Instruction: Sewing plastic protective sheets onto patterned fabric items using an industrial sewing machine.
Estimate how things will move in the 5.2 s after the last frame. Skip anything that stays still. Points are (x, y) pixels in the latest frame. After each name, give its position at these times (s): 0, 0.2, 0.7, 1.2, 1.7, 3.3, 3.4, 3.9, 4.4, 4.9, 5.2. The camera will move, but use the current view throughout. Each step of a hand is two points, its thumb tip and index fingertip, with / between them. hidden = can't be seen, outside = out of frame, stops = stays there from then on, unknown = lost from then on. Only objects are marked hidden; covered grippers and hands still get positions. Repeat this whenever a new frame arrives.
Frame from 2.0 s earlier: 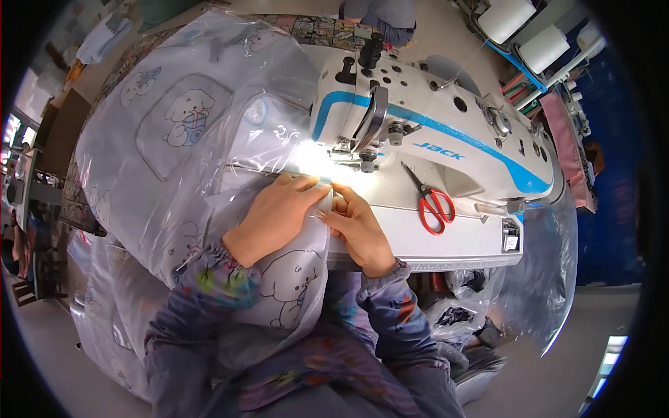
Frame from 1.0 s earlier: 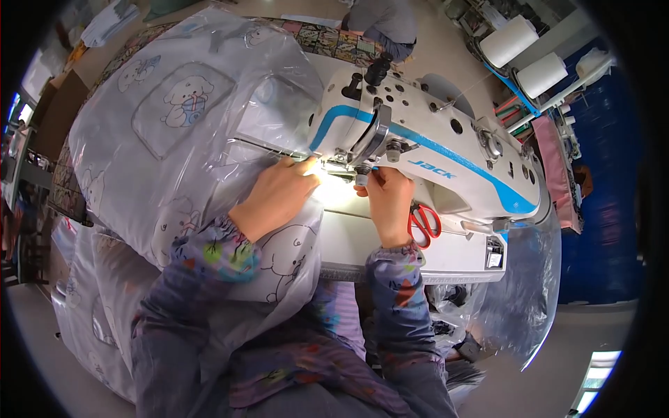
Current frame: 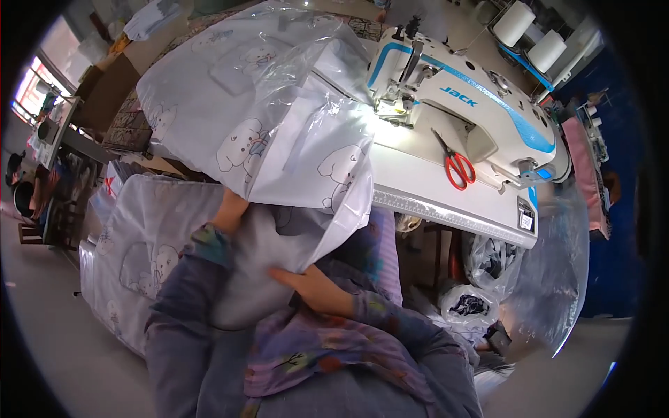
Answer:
puppy-print gray fabric cover with clear plastic sheet: (267, 157) (273, 161) (296, 169) (290, 130) (293, 131) (288, 139) (288, 122) (290, 109) (289, 109) (290, 116) (292, 116)
left hand: (260, 186)/(260, 171) (269, 210)/(270, 193) (215, 217)/(209, 218) (361, 135)/(364, 128) (338, 162)/(354, 144) (245, 174)/(241, 182) (229, 109)/(217, 119) (348, 116)/(356, 114) (352, 129)/(359, 128) (356, 128)/(357, 129) (360, 132)/(359, 133)
right hand: (274, 276)/(270, 260) (313, 300)/(301, 281) (478, 217)/(478, 209) (333, 215)/(322, 180) (371, 178)/(372, 158) (381, 151)/(371, 133) (369, 152)/(364, 133) (368, 155)/(367, 134) (377, 153)/(370, 139) (371, 148)/(370, 132) (369, 197)/(366, 153)

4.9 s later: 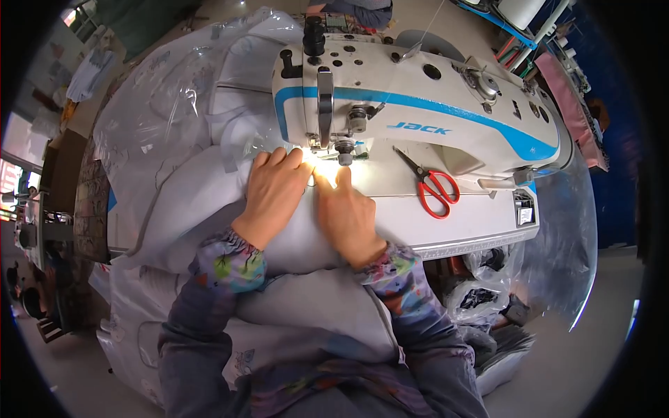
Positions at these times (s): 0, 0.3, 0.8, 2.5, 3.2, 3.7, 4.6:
puppy-print gray fabric cover with clear plastic sheet: (219, 193) (219, 197) (220, 195) (211, 173) (219, 196) (223, 209) (232, 201)
left hand: (300, 180)/(301, 180) (305, 183)/(306, 184) (307, 185)/(307, 182) (183, 163)/(200, 144) (270, 276)/(281, 233) (271, 233)/(278, 223) (316, 207)/(312, 204)
right hand: (325, 196)/(320, 175) (334, 261)/(317, 216) (304, 257)/(302, 212) (250, 288)/(240, 302) (287, 299)/(276, 287) (309, 294)/(291, 266) (322, 257)/(309, 214)

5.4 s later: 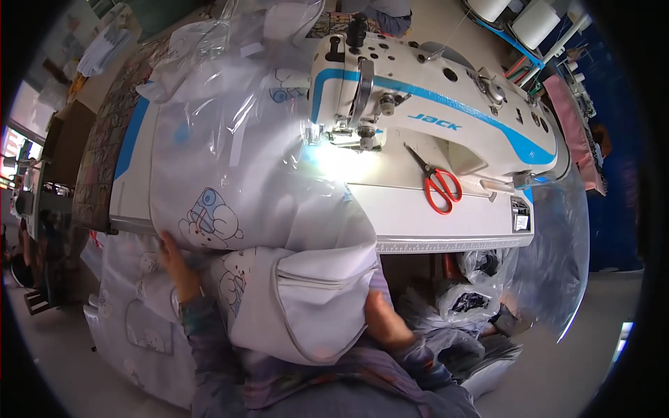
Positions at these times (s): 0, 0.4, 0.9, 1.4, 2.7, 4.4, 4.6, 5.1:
puppy-print gray fabric cover with clear plastic sheet: (261, 193) (281, 220) (276, 210) (254, 193) (240, 188) (236, 176) (229, 176) (227, 177)
left hand: (163, 243)/(153, 237) (151, 184)/(140, 192) (218, 190)/(209, 141) (314, 197)/(314, 196) (310, 173)/(310, 173) (323, 168)/(322, 167) (307, 163)/(309, 160) (316, 172)/(318, 166)
right hand: (375, 290)/(350, 282) (440, 255)/(435, 238) (405, 235)/(406, 202) (344, 218)/(334, 199) (328, 256)/(324, 201) (283, 223)/(284, 193) (281, 225)/(282, 193) (268, 196)/(266, 176)

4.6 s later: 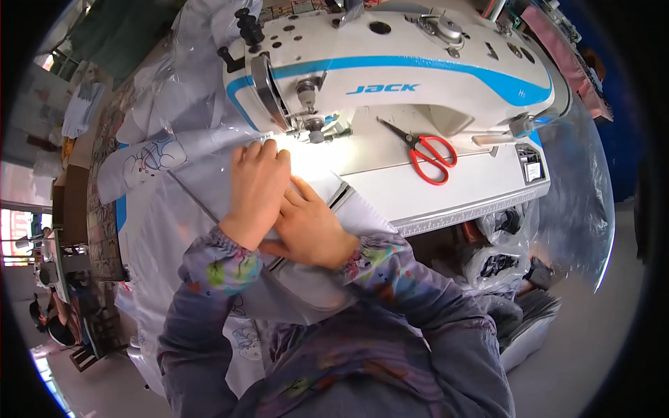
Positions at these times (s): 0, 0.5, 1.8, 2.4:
puppy-print gray fabric cover with clear plastic sheet: (204, 204) (205, 204) (169, 175) (185, 194)
left hand: (278, 167)/(279, 164) (292, 173)/(292, 166) (203, 274)/(198, 264) (198, 251)/(187, 233)
right hand: (268, 237)/(260, 205) (250, 211)/(245, 190) (216, 363)/(223, 359) (342, 261)/(338, 235)

